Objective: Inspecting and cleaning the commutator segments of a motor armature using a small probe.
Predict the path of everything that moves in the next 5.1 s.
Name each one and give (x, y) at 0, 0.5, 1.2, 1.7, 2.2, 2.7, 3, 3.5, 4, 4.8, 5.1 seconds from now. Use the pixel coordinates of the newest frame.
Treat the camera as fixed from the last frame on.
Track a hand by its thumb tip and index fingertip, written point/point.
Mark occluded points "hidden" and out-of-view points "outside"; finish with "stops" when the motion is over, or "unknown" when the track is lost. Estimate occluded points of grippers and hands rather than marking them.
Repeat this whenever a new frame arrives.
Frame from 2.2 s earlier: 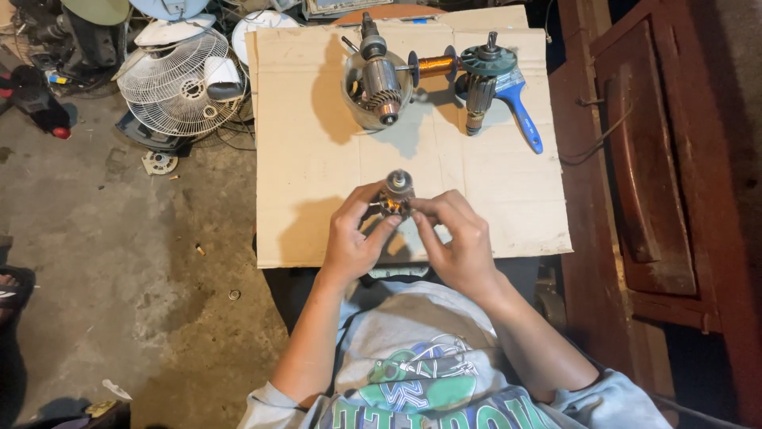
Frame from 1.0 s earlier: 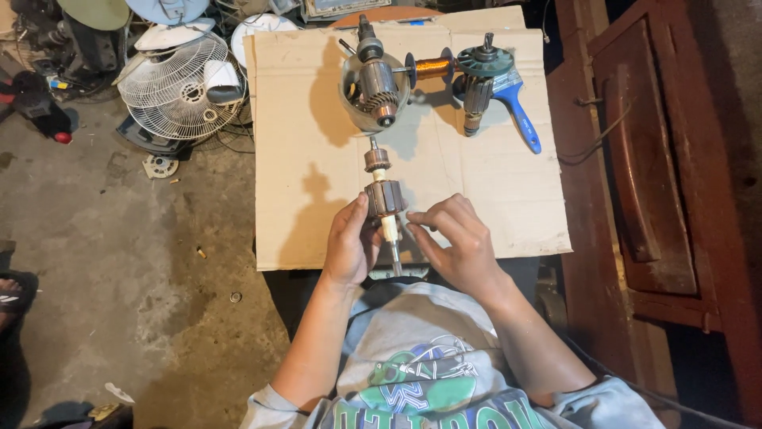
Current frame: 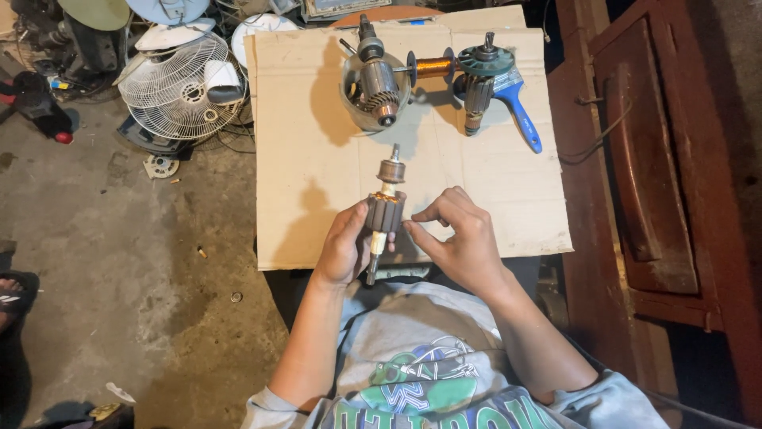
motor armature with cream shaft sleeves: (385, 213) (394, 229) (391, 202) (380, 195) (382, 197) (378, 204) (379, 210) (396, 228) (392, 202) (379, 195) (377, 198)
left hand: (361, 197)/(393, 209) (374, 223)/(398, 213) (400, 218)/(386, 179) (383, 210)/(384, 192) (353, 185)/(378, 208) (350, 194)/(392, 189) (352, 194)/(397, 202) (380, 229)/(400, 227) (398, 219)/(385, 183) (364, 199)/(375, 186) (354, 184)/(371, 202)
right hand: (409, 222)/(416, 219) (419, 211)/(418, 208) (412, 220)/(410, 215) (405, 229)/(399, 223) (409, 221)/(410, 218) (414, 210)/(412, 207) (410, 211)/(411, 208) (420, 206)/(421, 207) (412, 216)/(408, 211) (394, 233)/(394, 227) (403, 224)/(402, 223)

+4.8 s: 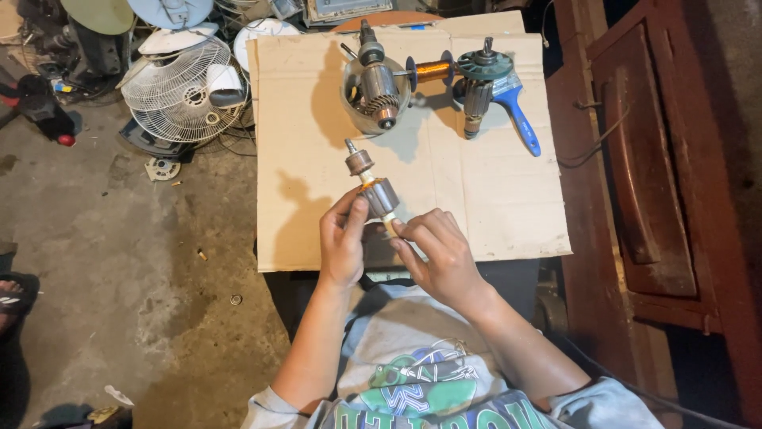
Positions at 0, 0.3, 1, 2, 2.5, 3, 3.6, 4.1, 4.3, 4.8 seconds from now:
motor armature with cream shaft sleeves: (377, 197) (376, 199) (381, 218) (392, 201) (379, 199) (375, 200) (376, 205) (388, 228) (401, 226) (396, 204)
left hand: (362, 201)/(373, 188) (352, 185)/(369, 204) (358, 195)/(392, 226) (395, 219)/(390, 191) (372, 208)/(382, 190) (354, 196)/(377, 206) (348, 192)/(388, 201) (369, 217)/(388, 246) (397, 228)/(407, 213) (401, 220)/(391, 189)
right hand: (392, 234)/(392, 227) (401, 225)/(399, 224) (408, 217)/(409, 213) (413, 216)/(407, 213) (404, 227)/(396, 225) (397, 233)/(395, 229) (405, 214)/(409, 211) (414, 203)/(417, 205) (418, 203)/(423, 209) (414, 217)/(409, 214)

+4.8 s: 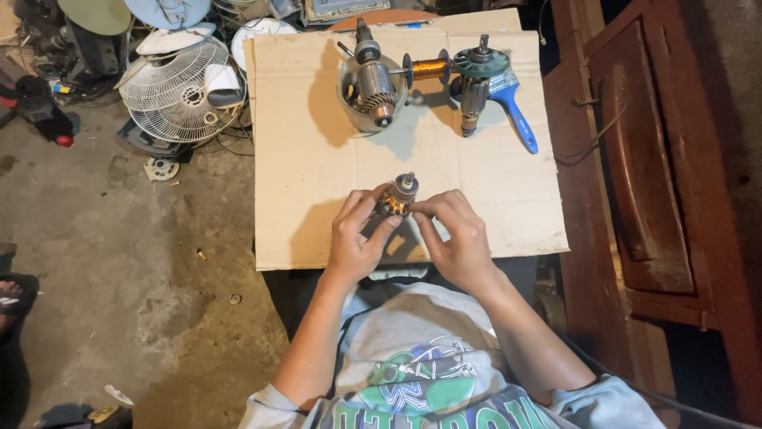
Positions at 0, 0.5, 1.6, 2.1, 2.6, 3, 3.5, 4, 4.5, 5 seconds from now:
motor armature with cream shaft sleeves: (398, 200) (385, 200) (382, 197) (383, 193) (376, 188) (379, 186) (378, 193) (377, 195) (383, 202) (391, 198)
left hand: (403, 216)/(392, 185) (391, 214)/(378, 180) (384, 211)/(370, 179) (397, 209)/(375, 177) (381, 200)/(373, 177) (371, 185)/(379, 200) (368, 184)/(371, 207) (364, 184)/(374, 208) (372, 193)/(376, 208) (389, 214)/(388, 191)
right hand: (416, 213)/(411, 209) (412, 228)/(402, 219) (410, 233)/(398, 222) (405, 233)/(398, 228) (401, 232)/(393, 217) (391, 239)/(387, 220) (402, 221)/(397, 211) (400, 209)/(405, 206) (410, 199)/(407, 194) (409, 198)/(411, 197)

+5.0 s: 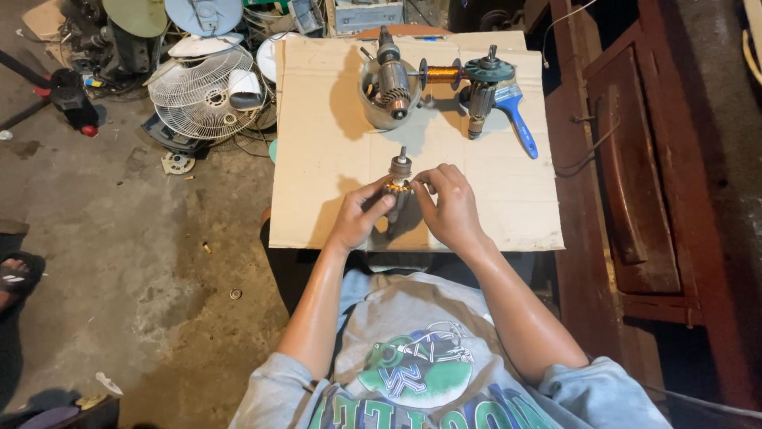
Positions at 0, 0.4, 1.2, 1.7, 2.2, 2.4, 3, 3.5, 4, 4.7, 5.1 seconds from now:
motor armature with cream shaft sleeves: (396, 188) (396, 181) (390, 178) (389, 181) (385, 192) (382, 193) (374, 191) (384, 190) (394, 191) (395, 184) (392, 183)
left hand: (394, 203)/(394, 183) (406, 201)/(390, 167) (399, 197)/(382, 168) (399, 200)/(382, 168) (382, 210)/(386, 178) (375, 211)/(391, 179) (363, 201)/(391, 178) (377, 207)/(399, 180) (391, 208)/(400, 179) (397, 204)/(386, 175) (399, 204)/(382, 174)
right hand: (414, 185)/(416, 185) (410, 189)/(410, 186) (409, 206)/(402, 199) (403, 214)/(400, 208) (419, 180)/(410, 174) (422, 176)/(417, 172) (427, 176)/(420, 173) (415, 183)/(408, 180) (417, 182)/(407, 179) (403, 199)/(399, 191) (406, 211)/(401, 205)

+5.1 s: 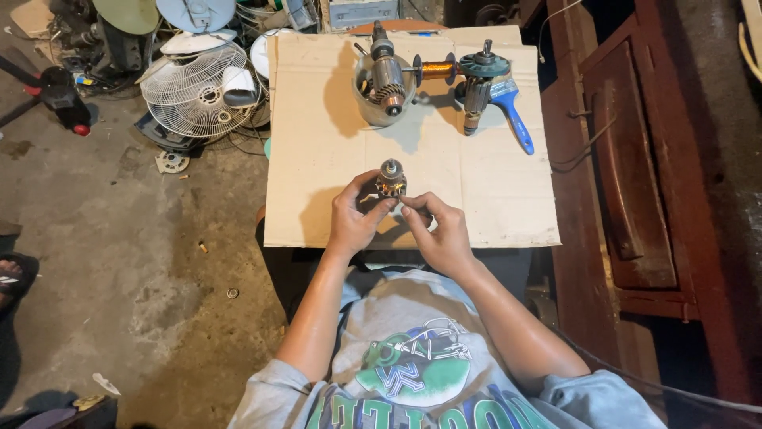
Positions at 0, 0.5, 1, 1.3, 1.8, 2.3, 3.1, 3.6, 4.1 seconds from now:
motor armature with cream shaft sleeves: (391, 182) (382, 173) (367, 171) (368, 174) (370, 179) (367, 182) (396, 187) (389, 175) (382, 172)
left hand: (397, 203)/(380, 173) (391, 191)/(380, 168) (357, 166)/(368, 182) (353, 161)/(362, 183) (357, 165)/(376, 178) (353, 167)/(375, 179) (394, 203)/(396, 182) (397, 192)/(383, 160) (387, 185)/(373, 157)
right hand: (404, 210)/(399, 205) (399, 209)/(394, 202) (377, 207)/(377, 202) (388, 201)/(387, 198) (391, 192)/(393, 188) (391, 193)/(399, 193) (409, 181)/(409, 181) (405, 190)/(402, 187) (400, 201)/(396, 196)

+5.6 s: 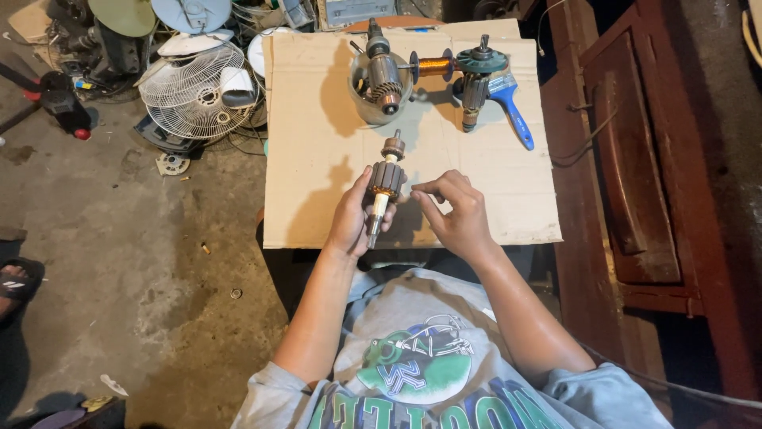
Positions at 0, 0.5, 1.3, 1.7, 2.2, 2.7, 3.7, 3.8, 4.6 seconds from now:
left hand: (369, 163)/(395, 178) (370, 173)/(391, 200) (402, 196)/(386, 164) (391, 192)/(375, 162) (387, 190)/(371, 161) (395, 198)/(374, 163) (373, 197)/(375, 165) (376, 200)/(377, 169) (390, 209)/(390, 174)
right hand: (415, 193)/(415, 189) (418, 186)/(421, 183) (414, 199)/(409, 193) (408, 210)/(402, 208) (398, 211)/(395, 210) (399, 213)/(397, 217) (404, 193)/(401, 189) (407, 191)/(402, 187) (417, 183)/(416, 187)

